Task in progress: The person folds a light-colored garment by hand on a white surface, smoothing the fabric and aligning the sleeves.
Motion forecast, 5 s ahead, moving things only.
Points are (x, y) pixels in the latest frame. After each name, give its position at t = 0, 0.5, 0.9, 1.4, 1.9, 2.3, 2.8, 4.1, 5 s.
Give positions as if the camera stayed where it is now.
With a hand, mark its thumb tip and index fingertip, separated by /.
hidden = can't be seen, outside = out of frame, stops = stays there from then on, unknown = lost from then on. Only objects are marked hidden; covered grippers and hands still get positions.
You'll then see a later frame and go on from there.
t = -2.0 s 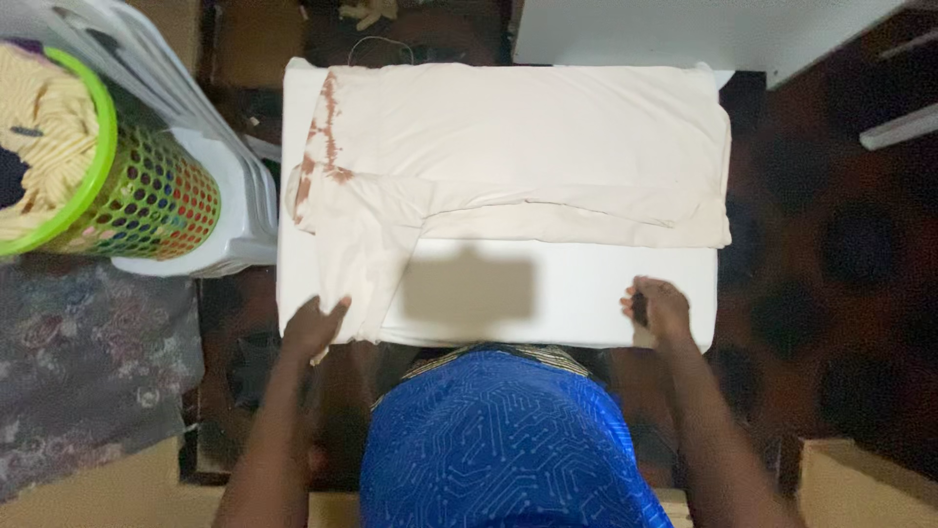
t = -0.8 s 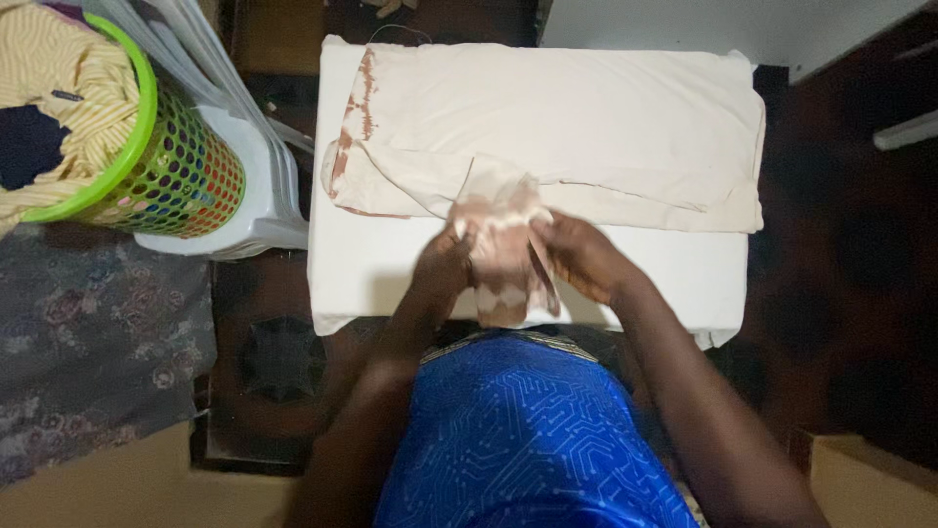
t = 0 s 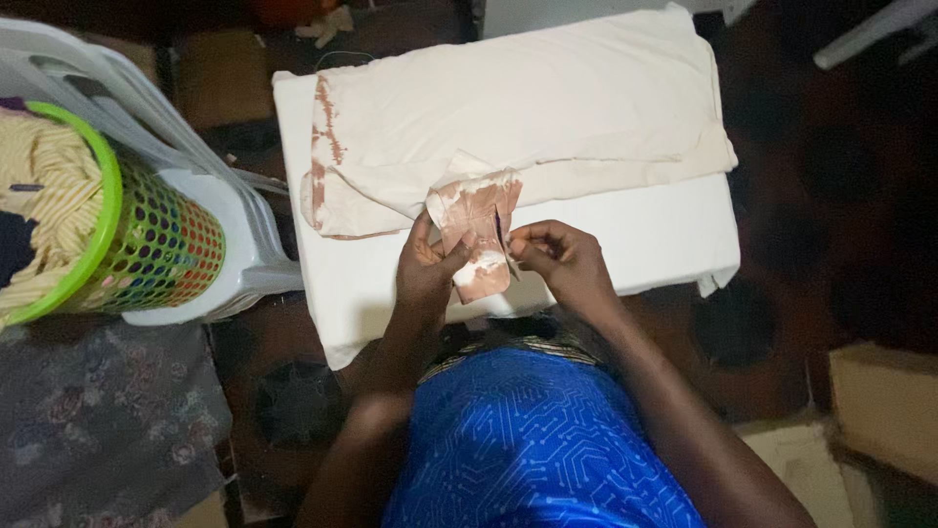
cream shirt with brown tie-dye trim: (516, 123) (521, 118) (521, 129) (544, 133) (543, 130) (541, 130) (551, 129) (546, 134) (549, 126)
left hand: (472, 238)/(449, 200) (507, 249)/(484, 208) (543, 242)/(492, 231) (548, 249)/(549, 244) (535, 248)/(534, 239) (522, 249)/(520, 238) (521, 249)/(512, 229) (498, 256)/(473, 216) (500, 267)/(510, 252)
right hand: (518, 250)/(516, 240) (522, 250)/(525, 245) (546, 250)/(542, 243) (560, 246)/(552, 239) (546, 250)/(539, 238) (536, 241)/(529, 239) (532, 242)/(554, 219) (518, 267)/(520, 252) (531, 261)/(527, 249)

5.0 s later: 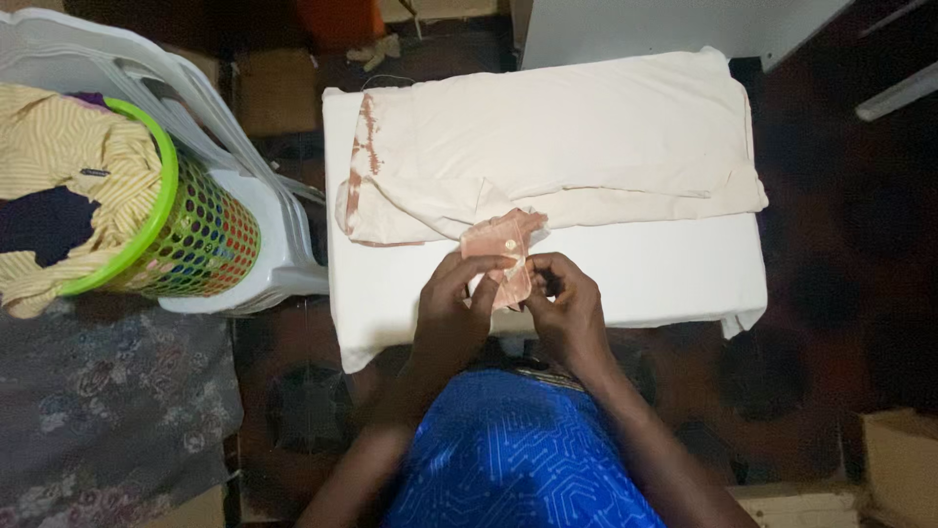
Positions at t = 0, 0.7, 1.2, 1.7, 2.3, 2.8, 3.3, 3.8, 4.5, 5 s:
left hand: (492, 280)/(503, 266) (494, 276)/(500, 264) (510, 274)/(501, 261) (506, 276)/(502, 259) (503, 275)/(498, 255) (498, 279)/(486, 245) (472, 263)/(473, 240) (480, 272)/(477, 242) (487, 284)/(474, 245) (481, 274)/(456, 236)
right hand: (525, 279)/(522, 267) (522, 282)/(524, 268) (533, 266)/(538, 255) (529, 267)/(549, 248) (520, 270)/(529, 256) (519, 273)/(523, 269) (510, 290)/(536, 242) (530, 275)/(533, 268) (524, 284)/(532, 269) (520, 288)/(522, 268)

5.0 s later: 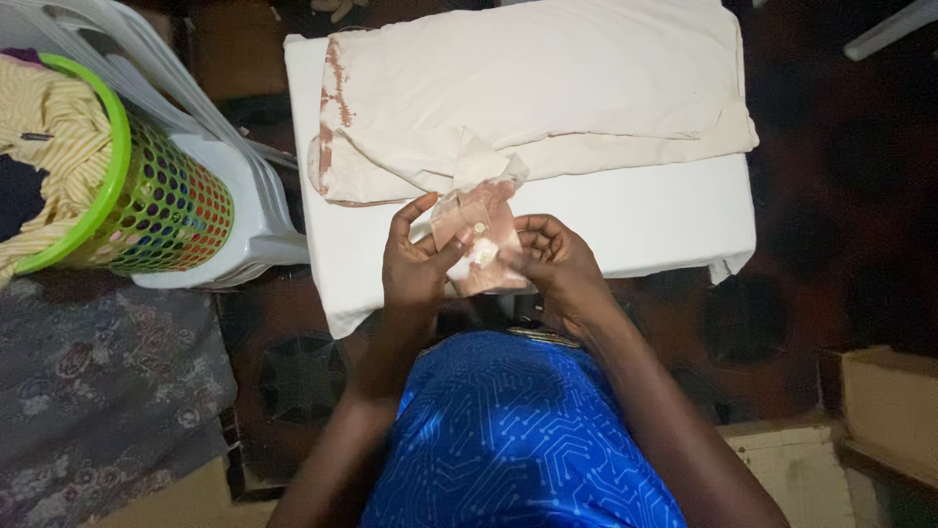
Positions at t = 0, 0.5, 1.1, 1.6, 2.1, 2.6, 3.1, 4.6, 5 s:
cream shirt with brown tie-dye trim: (533, 97) (533, 95) (532, 93) (523, 103) (524, 97) (511, 107) (536, 102) (529, 140) (523, 144)
left hand: (464, 235)/(436, 196) (472, 252)/(451, 196) (484, 293)/(480, 257) (474, 308)/(474, 296) (400, 258)/(421, 256) (416, 346)/(433, 328) (425, 309)/(427, 294) (350, 294)/(365, 303) (351, 294)/(350, 304)
right hand: (506, 248)/(508, 227) (512, 229)/(512, 236) (518, 233)/(515, 219) (514, 246)/(492, 258) (476, 323)/(485, 308) (446, 275)/(453, 285) (507, 299)/(522, 309) (700, 211)/(709, 207) (714, 233)/(715, 240)

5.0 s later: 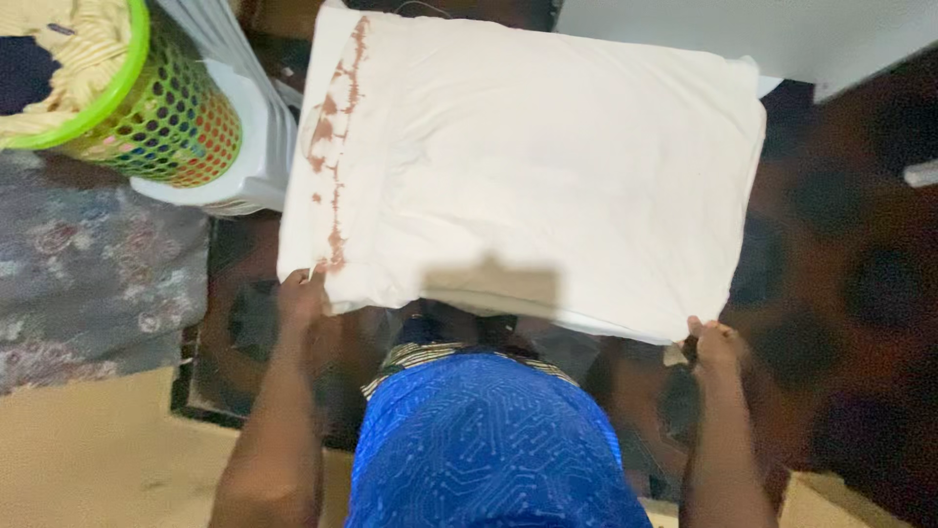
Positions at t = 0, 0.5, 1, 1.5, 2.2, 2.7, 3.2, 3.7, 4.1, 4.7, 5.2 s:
cream shirt with brown tie-dye trim: (528, 173) (535, 173) (533, 172) (536, 171) (546, 148) (537, 153) (513, 143) (485, 144) (499, 142) (513, 142) (503, 132)
left hand: (322, 270)/(319, 279) (328, 239)/(320, 250) (335, 261)/(320, 282) (348, 291)/(341, 298) (333, 160)/(341, 171) (342, 263)/(326, 275) (335, 178)/(352, 180) (377, 253)/(397, 264) (368, 196)/(402, 200) (433, 232)/(441, 220) (388, 10)/outside
right hand: (690, 313)/(690, 320) (704, 321)/(702, 331) (679, 320)/(706, 333) (675, 326)/(678, 337) (723, 268)/(696, 267) (638, 295)/(640, 296) (391, 311)/(417, 273) (438, 185)/(444, 206) (413, 290)/(418, 283) (468, 271)/(471, 271) (513, 286)/(517, 287)

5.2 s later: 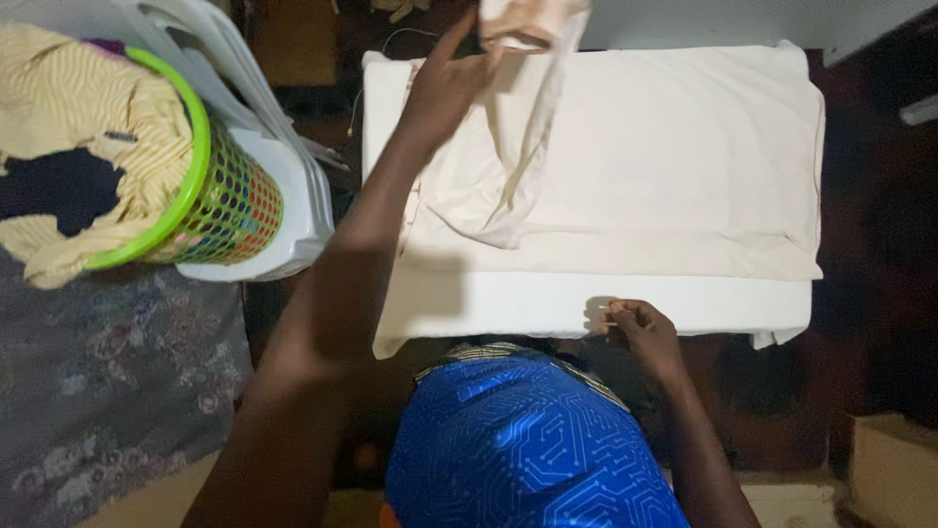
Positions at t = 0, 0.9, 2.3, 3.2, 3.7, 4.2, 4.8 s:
cream shirt with brown tie-dye trim: (610, 164) (610, 161) (610, 170) (624, 156) (623, 151) (616, 144) (616, 144)
left hand: (493, 65)/(468, 24) (439, 187)/(432, 194) (398, 236)/(388, 245) (545, 221)/(543, 215) (572, 199)/(566, 200) (602, 225)/(591, 225) (619, 231)/(595, 206)
right hand: (616, 308)/(613, 306) (760, 241)/(768, 229) (791, 278)/(774, 284) (789, 230)/(799, 215) (786, 212)/(794, 209) (654, 230)/(664, 209) (808, 222)/(855, 208)

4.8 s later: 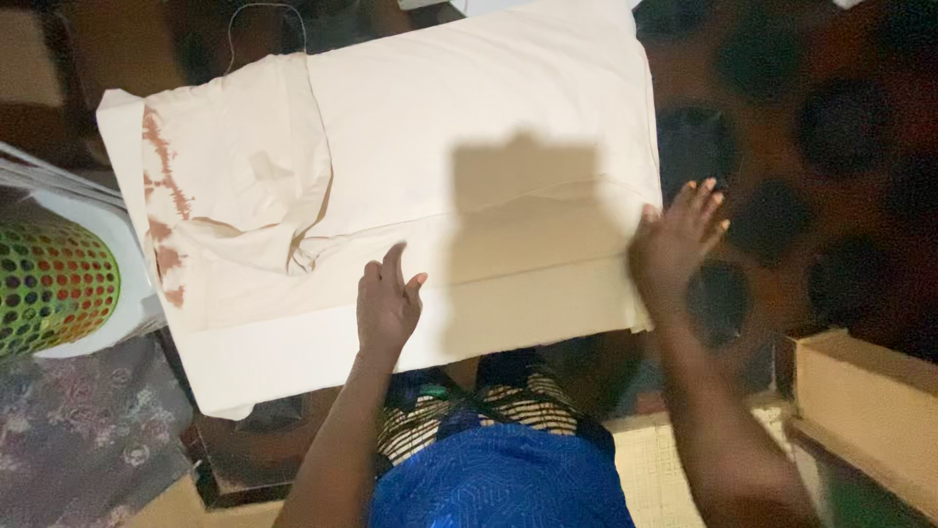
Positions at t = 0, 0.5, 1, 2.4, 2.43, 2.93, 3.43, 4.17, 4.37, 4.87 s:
left hand: (425, 273)/(397, 245) (427, 272)/(389, 228) (382, 274)/(371, 263) (326, 287)/(333, 274) (332, 289)/(341, 273) (388, 306)/(373, 247) (390, 305)/(382, 252) (387, 300)/(379, 246) (387, 300)/(378, 247) (380, 303)/(370, 248)
right hand: (649, 206)/(695, 183) (594, 210)/(629, 168) (404, 282)/(417, 231) (418, 290)/(437, 232) (446, 280)/(474, 224) (392, 297)/(395, 237) (656, 172)/(709, 141) (607, 205)/(644, 162) (653, 184)/(680, 165) (372, 280)/(379, 239)

